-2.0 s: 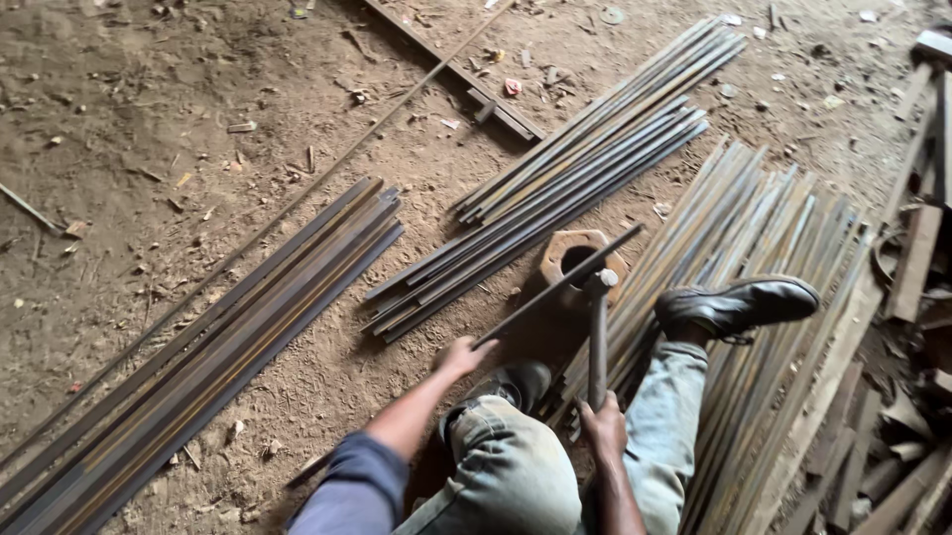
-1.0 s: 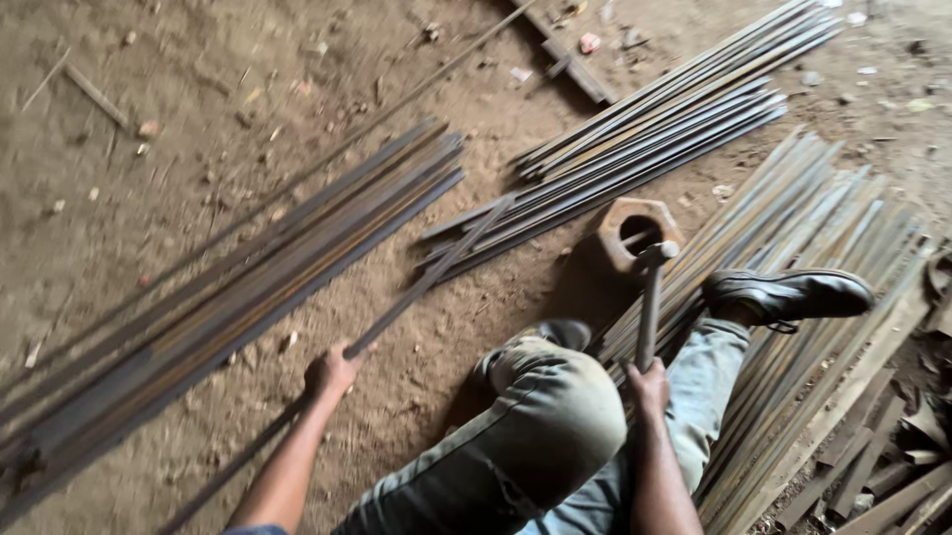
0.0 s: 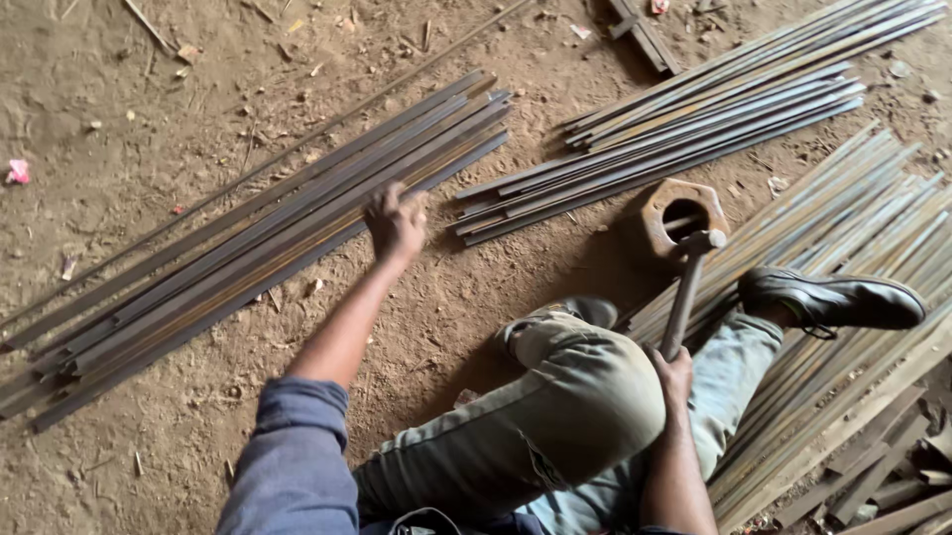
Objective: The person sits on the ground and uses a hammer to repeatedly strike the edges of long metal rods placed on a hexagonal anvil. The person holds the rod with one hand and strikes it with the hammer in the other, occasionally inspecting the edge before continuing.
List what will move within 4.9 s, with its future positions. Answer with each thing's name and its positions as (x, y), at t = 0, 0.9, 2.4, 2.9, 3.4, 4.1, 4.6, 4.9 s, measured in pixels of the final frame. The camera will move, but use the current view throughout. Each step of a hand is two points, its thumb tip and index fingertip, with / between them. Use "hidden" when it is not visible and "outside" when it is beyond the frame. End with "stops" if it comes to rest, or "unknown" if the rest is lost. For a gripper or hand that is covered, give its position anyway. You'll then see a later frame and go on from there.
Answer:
hammer with long dark handle: (687, 293) (718, 333) (660, 268) (660, 266) (656, 273) stops
grey angle iron bar: (654, 138) (654, 138) (654, 138) (654, 138) (654, 138) (632, 114) (614, 107) (627, 109)
small white tape measure: hidden (598, 468) (563, 376) stops
left hand: (416, 213)/(422, 201) (552, 296)/(550, 276) (503, 306)/(497, 296) (500, 218)/(496, 182) (497, 174)/(498, 161) (499, 177)/(493, 151) (492, 163)/(481, 151) (493, 164)/(477, 144)
right hand: (647, 343)/(661, 348) (677, 364)/(710, 345) (621, 322)/(659, 303) (621, 320)/(660, 302) (613, 323)/(658, 306) (609, 321)/(650, 306) (614, 315)/(660, 299) (611, 321)/(654, 306)

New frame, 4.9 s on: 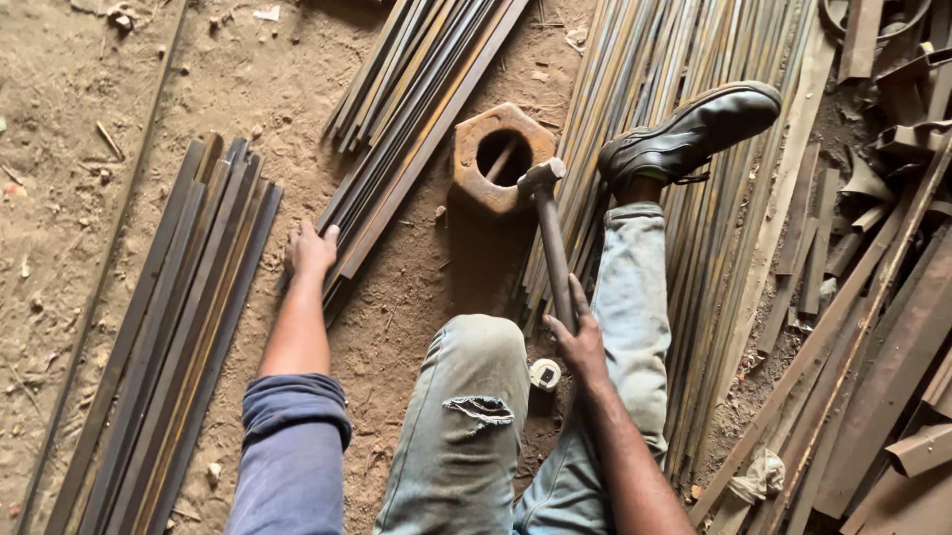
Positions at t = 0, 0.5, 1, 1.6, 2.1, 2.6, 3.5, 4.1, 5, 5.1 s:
hammer with long dark handle: (552, 241) (557, 243) (553, 246) (553, 241) (548, 243) (540, 217) (536, 246) (563, 242) (604, 129) (710, 98)
grey angle iron bar: (387, 134) (419, 109) (442, 172) (490, 160) (584, 239) (779, 223) (579, 230) (511, 163) (490, 198) (491, 191)
left hand: (336, 227)/(305, 219) (347, 239)/(310, 222) (365, 248)/(381, 276) (417, 302)/(405, 298) (467, 307)/(490, 317) (768, 329)/(840, 245) (476, 299)/(506, 309) (436, 304)/(425, 258) (430, 326)/(429, 285) (432, 331)/(430, 290)
right hand: (545, 319)/(574, 272) (547, 324)/(579, 276) (543, 318)/(571, 273) (542, 314)/(570, 270) (537, 317)/(567, 273) (544, 313)/(540, 313) (526, 315)/(554, 281) (552, 317)/(562, 300) (599, 222)/(588, 242) (689, 204)/(648, 221)

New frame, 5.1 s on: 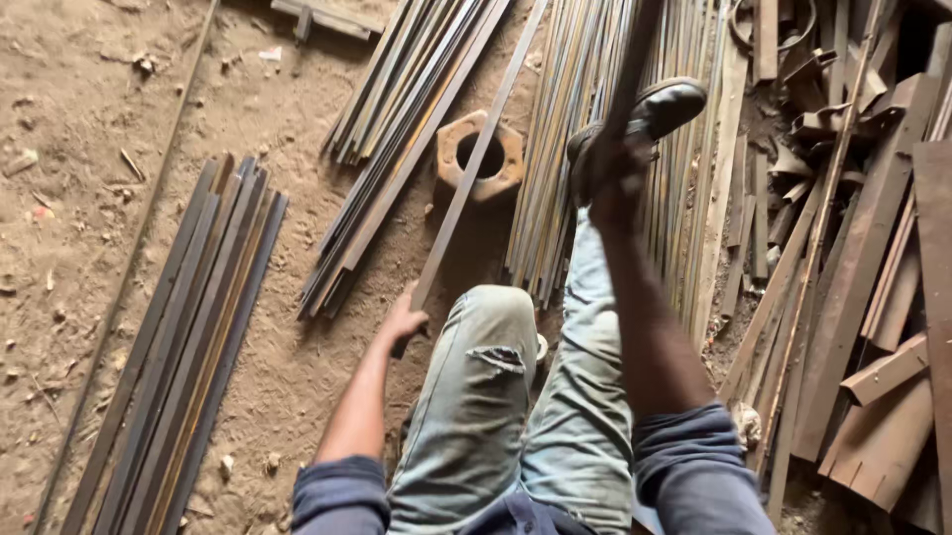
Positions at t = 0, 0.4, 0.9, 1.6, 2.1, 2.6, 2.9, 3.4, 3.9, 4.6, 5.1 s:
hammer with long dark handle: (632, 67) (638, 82) (525, 205) (539, 216) (536, 219) (553, 201) (689, 139) (837, 109) (698, 51) (640, 46) (581, 71)
grey angle iron bar: (472, 168) (466, 178) (468, 178) (658, 150) (654, 137) (479, 166) (474, 150) (485, 147) (474, 154) (445, 167) (415, 262)
left hand: (426, 314)/(423, 277) (415, 337)/(412, 304) (438, 315)/(432, 313) (646, 215)/(696, 159) (632, 181)/(679, 208) (455, 288)/(445, 301) (432, 294)/(401, 271) (418, 275)/(414, 262) (395, 299)/(389, 291) (373, 341)/(369, 336) (361, 389)/(359, 415)
right hand: (627, 153)/(599, 173) (626, 134)/(630, 112) (528, 255)/(532, 269) (611, 221)/(626, 231) (595, 223)/(616, 224) (547, 265)/(546, 282) (653, 234)/(631, 226) (755, 153)/(757, 119) (669, 112)/(645, 114) (609, 133)/(592, 142) (558, 167)/(566, 166)

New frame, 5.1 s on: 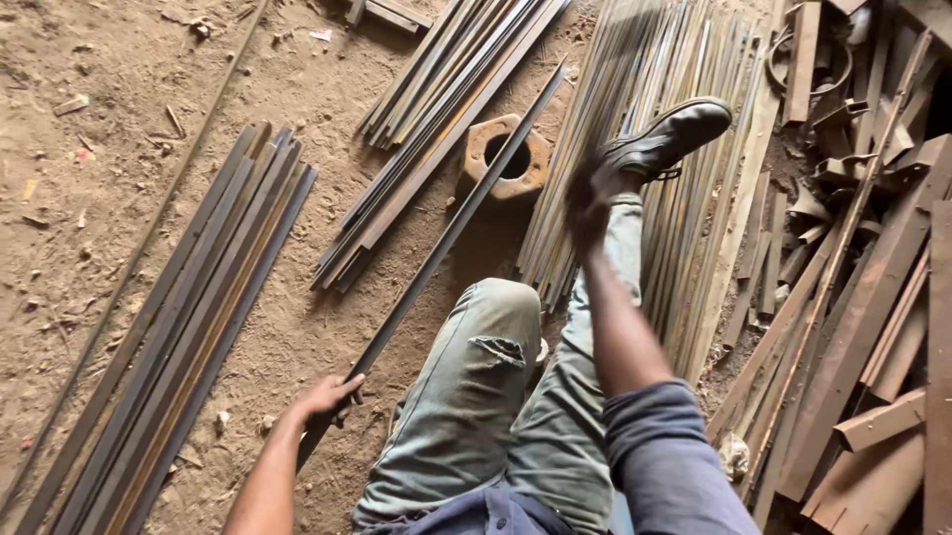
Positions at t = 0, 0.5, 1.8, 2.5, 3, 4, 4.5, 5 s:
hammer with long dark handle: (613, 97) (529, 229) (531, 215) (528, 221) (548, 262) (565, 205) (528, 226) (527, 225)
grey angle iron bar: (431, 262) (484, 168) (667, 100) (693, 92) (581, 133) (500, 173) (496, 207) (642, 170)
left hand: (365, 378)/(360, 403) (422, 305)/(400, 304) (644, 153)/(691, 143) (669, 112)/(739, 111) (580, 190)/(596, 181) (441, 279)/(436, 293) (447, 289)/(462, 308) (629, 182)/(693, 174)
right hand: (581, 185)/(589, 185) (528, 278)/(532, 291) (530, 289)/(533, 299) (528, 296)/(529, 294) (534, 288)/(534, 287) (534, 260)/(545, 256) (534, 269)/(538, 277) (543, 264)/(542, 267)

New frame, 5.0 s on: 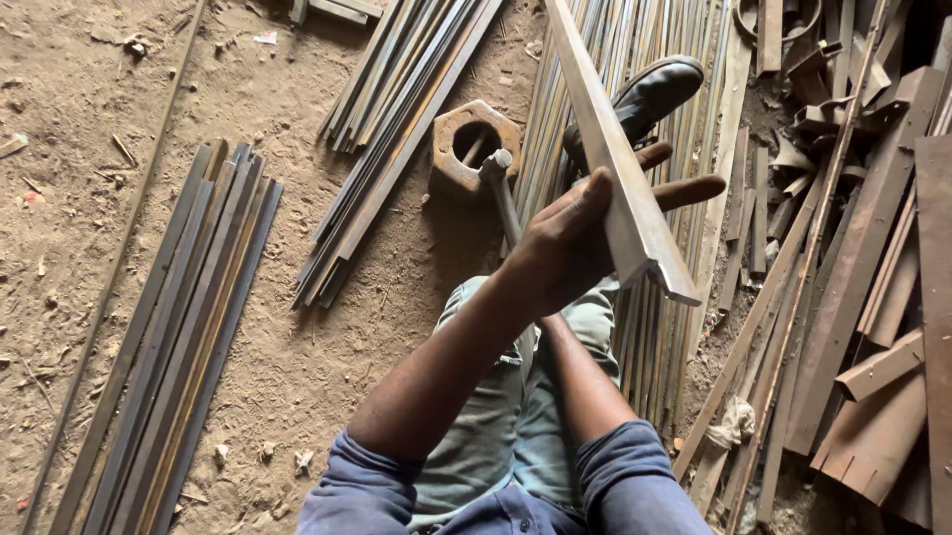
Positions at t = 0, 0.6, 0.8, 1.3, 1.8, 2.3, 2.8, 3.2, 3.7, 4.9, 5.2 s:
hammer with long dark handle: (506, 213) (512, 212) (510, 213) (512, 218) (577, 198) (796, 29) (509, 184) (506, 211) (503, 216) (506, 226) (497, 199)
grey angle iron bar: (610, 156) (459, 186) (472, 159) (495, 116) (448, 194) (368, 316) (419, 225) (452, 169) (466, 150) (574, 93) (650, 51)
left hand: (596, 173)/(665, 155) (432, 289)/(414, 272) (427, 281)/(396, 277) (441, 219)/(437, 203) (385, 302)/(379, 321) (338, 371)/(328, 403) (366, 330)/(357, 344) (431, 246)/(408, 225) (424, 250)/(444, 270) (541, 175)/(589, 147) (640, 101)/(702, 68)
right hand: (525, 251)/(525, 254) (521, 252)/(515, 269) (520, 255)/(516, 270) (523, 261)/(518, 278) (582, 243)/(559, 258) (636, 94)/(636, 90) (506, 249)/(525, 247) (510, 275)/(528, 269) (509, 281)/(524, 273) stops

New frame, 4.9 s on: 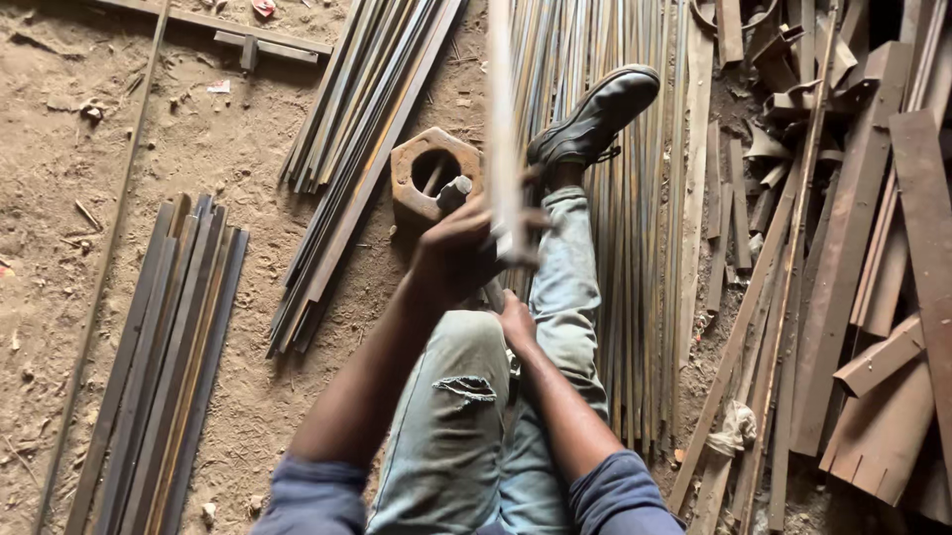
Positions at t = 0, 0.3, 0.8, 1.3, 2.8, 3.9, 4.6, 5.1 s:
hammer with long dark handle: (479, 250) (467, 224) (467, 226) (473, 228) (625, 61) (487, 230) (490, 236) (489, 237)
grey angle iron bar: (504, 134) (560, 95) (565, 80) (550, 100) (436, 172) (404, 212) (583, 217) (581, 208)
left hand: (481, 218)/(529, 182) (554, 147)/(617, 103) (552, 121)/(626, 109) (512, 132)/(577, 136) (402, 292)/(397, 308) (357, 353)/(371, 344) (589, 294)/(656, 227) (576, 269)/(639, 256)
right hand: (482, 312)/(500, 299) (482, 310)/(499, 296) (488, 303)/(496, 298) (488, 303)/(492, 296) (555, 153)/(543, 153) (491, 272)/(504, 282) (515, 277)/(508, 286) (512, 279)/(505, 290)

